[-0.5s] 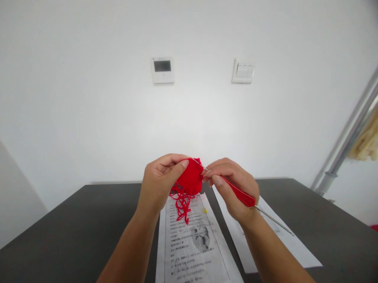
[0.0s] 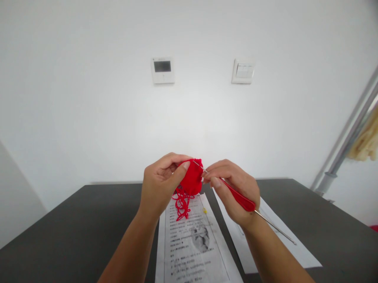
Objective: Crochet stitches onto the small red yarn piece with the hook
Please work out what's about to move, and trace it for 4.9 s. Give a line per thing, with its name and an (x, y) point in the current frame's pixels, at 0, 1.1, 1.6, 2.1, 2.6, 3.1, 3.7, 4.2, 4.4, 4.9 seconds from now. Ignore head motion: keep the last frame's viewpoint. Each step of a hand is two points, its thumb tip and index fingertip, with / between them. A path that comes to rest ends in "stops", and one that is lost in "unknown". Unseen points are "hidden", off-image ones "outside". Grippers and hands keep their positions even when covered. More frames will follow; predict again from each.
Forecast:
small red crocheted piece with trailing yarn: (191, 175) (196, 178) (194, 178) (193, 182) (204, 185) (202, 193) (204, 194) (203, 196) (202, 190) (202, 186)
red-handled metal crochet hook: (241, 199) (237, 181) (231, 179) (228, 181) (229, 171) (228, 178) (230, 177) (230, 180) (239, 182) (244, 187)
left hand: (189, 163)/(193, 163) (192, 163)/(195, 167) (200, 169)/(193, 169) (198, 168)/(192, 169) (192, 166)/(193, 167) (179, 160)/(188, 160) (188, 160)/(192, 163) (172, 163)/(176, 149) (190, 167)/(193, 171) (189, 159)/(210, 169)
right hand: (213, 178)/(204, 184) (210, 166)/(210, 170) (206, 165)/(204, 171) (200, 172)/(201, 176) (212, 163)/(212, 176) (199, 172)/(204, 186) (200, 172)/(209, 189) (197, 176)/(208, 192) (204, 170)/(213, 188) (209, 167)/(214, 187)

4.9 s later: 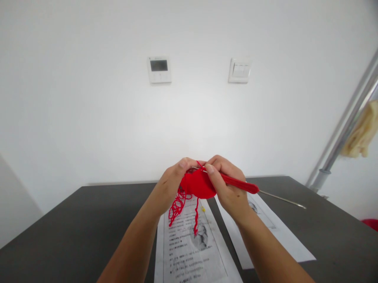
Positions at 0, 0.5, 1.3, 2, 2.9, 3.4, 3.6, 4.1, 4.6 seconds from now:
left hand: (186, 157)/(207, 167) (204, 185)/(208, 160) (201, 187)/(207, 162) (199, 181)/(204, 163) (195, 181)/(203, 161) (199, 182)/(202, 161) stops

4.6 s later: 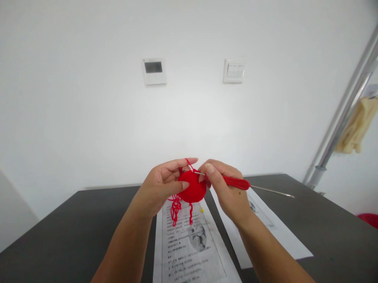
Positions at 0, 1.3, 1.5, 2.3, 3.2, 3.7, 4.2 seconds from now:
small red crocheted piece with trailing yarn: (192, 186) (185, 181) (184, 181) (184, 181) (174, 195) (177, 184) (171, 192)
red-handled metal crochet hook: (233, 182) (208, 199) (208, 198) (228, 188) (224, 175) (230, 178) (227, 180)
left hand: (194, 183)/(197, 161) (192, 167)/(186, 148) (189, 167)/(183, 146) (185, 168)/(184, 156) (182, 181)/(185, 171) (185, 173)/(187, 162) (184, 181)/(191, 165)
right hand: (203, 164)/(202, 186) (189, 177)/(189, 181) (189, 176)/(188, 180) (200, 179)/(192, 180) (205, 173)/(195, 187) (203, 172)/(194, 181) (199, 177)/(193, 188)

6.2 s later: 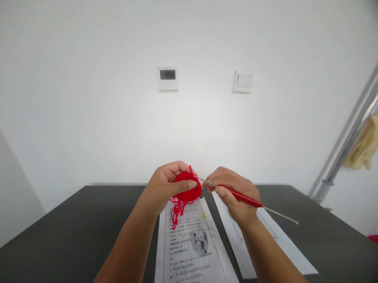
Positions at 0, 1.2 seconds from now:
small red crocheted piece with trailing yarn: (187, 188) (197, 193)
left hand: (202, 183)/(193, 179) (208, 185)/(207, 170)
right hand: (215, 184)/(206, 190) (209, 185)/(205, 178)

